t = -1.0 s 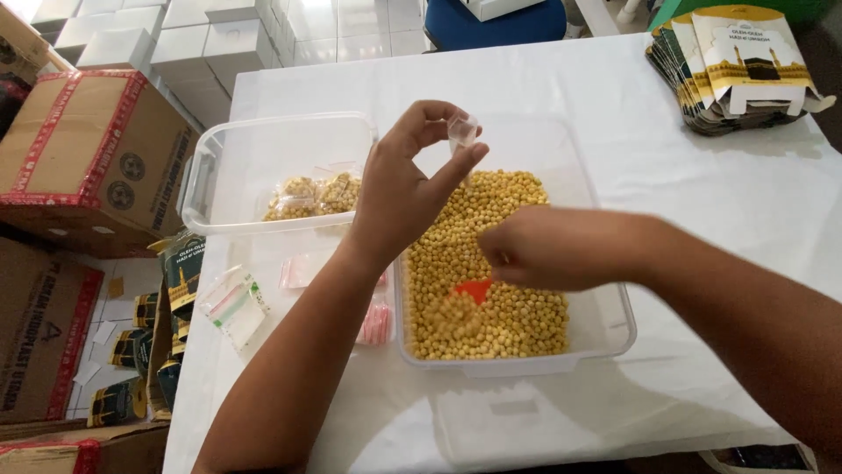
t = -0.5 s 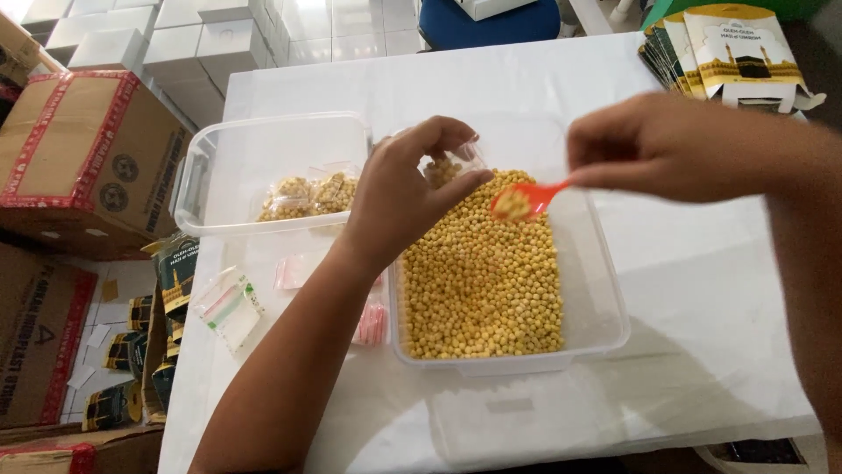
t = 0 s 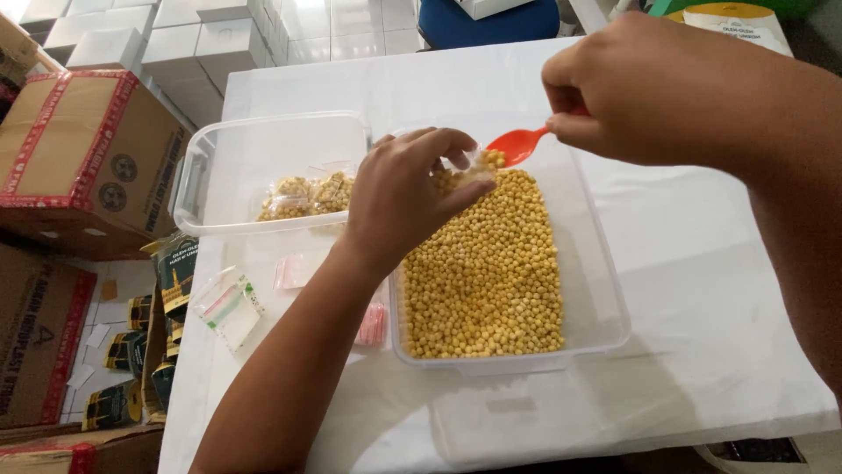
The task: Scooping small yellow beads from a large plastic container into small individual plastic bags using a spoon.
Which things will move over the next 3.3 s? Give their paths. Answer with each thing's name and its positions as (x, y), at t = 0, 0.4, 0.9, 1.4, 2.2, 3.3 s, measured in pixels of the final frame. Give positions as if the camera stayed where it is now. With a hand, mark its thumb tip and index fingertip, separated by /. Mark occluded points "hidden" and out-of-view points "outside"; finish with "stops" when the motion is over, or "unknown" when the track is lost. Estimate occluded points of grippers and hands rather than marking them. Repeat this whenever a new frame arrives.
orange plastic spoon: (533, 138) (512, 220) (465, 224) stops
small clear zip bag: (458, 171) (461, 164) (457, 169) (476, 158) (480, 166) (410, 132)
left hand: (496, 183)/(474, 154) (493, 182)/(465, 149) (497, 182)/(451, 157) (464, 138)/(459, 143) (469, 142)/(466, 146) (410, 130)/(385, 82)
right hand: (567, 119)/(590, 131) (535, 205)/(550, 213) (478, 154)/(485, 159) (491, 133)/(496, 138) (494, 143)/(497, 149) (491, 137)/(499, 135)

